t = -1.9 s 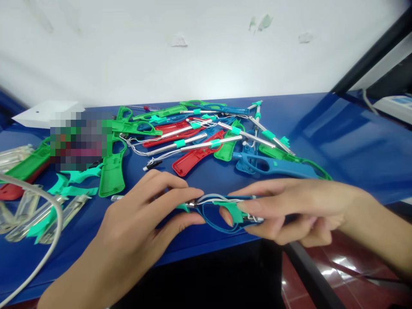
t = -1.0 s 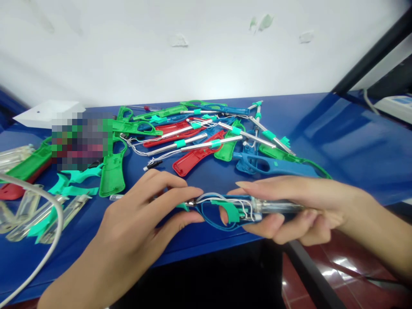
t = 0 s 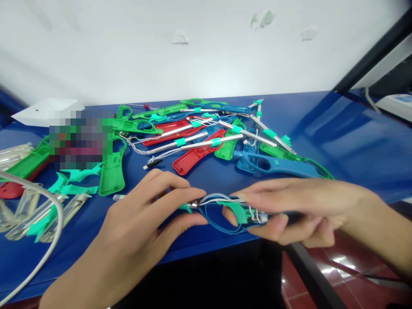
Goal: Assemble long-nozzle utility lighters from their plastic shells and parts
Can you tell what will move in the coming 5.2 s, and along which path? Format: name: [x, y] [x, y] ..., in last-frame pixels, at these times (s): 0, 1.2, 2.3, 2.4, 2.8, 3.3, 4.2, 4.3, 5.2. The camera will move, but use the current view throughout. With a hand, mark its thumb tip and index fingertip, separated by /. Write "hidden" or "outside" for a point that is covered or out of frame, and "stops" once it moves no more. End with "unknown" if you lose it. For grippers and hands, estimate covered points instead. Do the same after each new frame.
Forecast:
blue lighter body with metal nozzle and green trigger: [232, 212] [224, 205] [227, 204] [228, 204] [228, 203] [229, 205] [233, 202] stops
left hand: [200, 215]/[202, 199] [197, 206]/[201, 194] [194, 205]/[205, 196] [194, 206]/[207, 197] [206, 210]/[221, 192] [209, 212]/[227, 199] [229, 200]/[234, 194] [230, 201]/[235, 195] [227, 201]/[228, 210]
right hand: [232, 194]/[247, 224] [248, 195]/[232, 186] [260, 207]/[247, 190] [262, 208]/[249, 193] [259, 209]/[248, 191] stops

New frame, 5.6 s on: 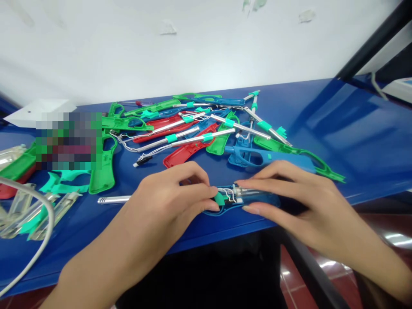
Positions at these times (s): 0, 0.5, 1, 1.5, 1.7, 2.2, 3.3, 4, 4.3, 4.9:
left hand: [208, 197]/[215, 204] [220, 191]/[221, 205] [221, 193]/[224, 199] [220, 193]/[226, 198] [220, 194]/[228, 197] [220, 200]/[233, 184] [199, 191]/[212, 194] [202, 192]/[214, 195] [201, 193]/[213, 198] [201, 194]/[216, 191]
right hand: [248, 201]/[237, 187] [246, 202]/[234, 189] [247, 199]/[236, 190] [246, 199]/[236, 189] [244, 200]/[236, 189] [245, 200]/[238, 189] [239, 220]/[220, 195] [245, 212]/[227, 200] [246, 211]/[227, 198] [283, 172]/[274, 148]

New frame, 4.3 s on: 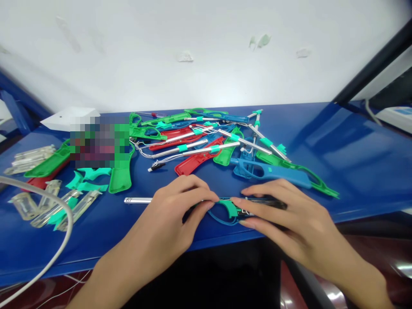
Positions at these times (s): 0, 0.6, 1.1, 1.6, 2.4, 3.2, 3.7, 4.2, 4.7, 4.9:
blue lighter body with metal nozzle and green trigger: [230, 209] [232, 208] [230, 210] [221, 212] [223, 211] [226, 211] [227, 212] [228, 211] [231, 207] [238, 201]
blue shell cover half with green switch: [272, 173] [277, 173] [278, 181] [245, 207] [245, 209] [244, 209] [244, 210] [244, 210] [252, 208] [261, 207]
left hand: [209, 199]/[220, 203] [210, 200]/[223, 197] [190, 208]/[201, 200] [185, 203]/[195, 191] [190, 208]/[204, 197] [176, 201]/[209, 200] [190, 209]/[205, 202] [195, 209]/[207, 203] [192, 190]/[206, 187] [181, 174]/[208, 176]
right hand: [249, 218]/[233, 205] [282, 184]/[275, 163] [291, 194]/[284, 178] [258, 222]/[249, 207] [256, 217]/[245, 207] [260, 219]/[248, 218] [260, 221]/[247, 219] [259, 219]/[247, 214] [250, 228]/[225, 189] [274, 254]/[217, 204]

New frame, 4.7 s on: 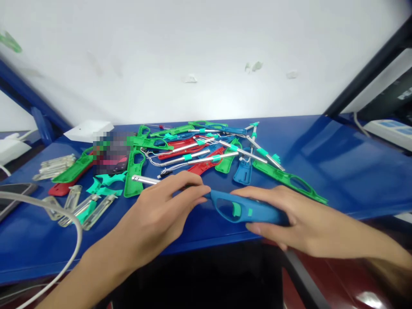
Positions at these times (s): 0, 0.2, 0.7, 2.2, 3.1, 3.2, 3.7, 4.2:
blue lighter body with metal nozzle and green trigger: [232, 209] [237, 202] [235, 200] [240, 216] [231, 210] [231, 210] [229, 212] [227, 212]
blue shell cover half with green switch: [250, 210] [258, 208] [253, 210] [261, 226] [248, 218] [248, 218] [244, 212] [242, 211]
left hand: [199, 193]/[211, 191] [191, 180]/[213, 181] [198, 176]/[215, 179] [200, 199]/[220, 197] unknown
right hand: [249, 228]/[227, 194] [265, 243]/[220, 207] [246, 238]/[237, 215] [268, 265]/[236, 229] [259, 215]/[241, 215] [258, 215]/[242, 214] [247, 225]/[236, 201] [249, 218]/[232, 199]

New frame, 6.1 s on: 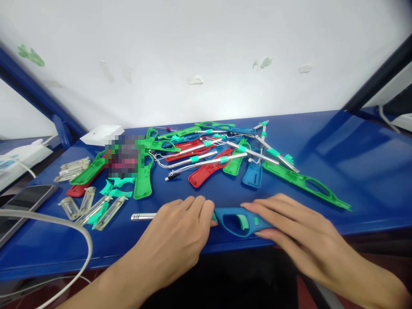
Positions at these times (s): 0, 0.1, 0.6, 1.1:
blue lighter body with metal nozzle and green trigger: [239, 221] [239, 221] [237, 211] [239, 225]
blue shell cover half with green switch: [256, 221] [256, 221] [256, 217] [258, 234]
left hand: [204, 211]/[206, 226] [206, 212]/[208, 222] [221, 217]/[217, 201] [196, 227]/[205, 237]
right hand: [265, 228]/[246, 208] [265, 228]/[247, 208] [268, 220]/[250, 207] [277, 243]/[257, 222]

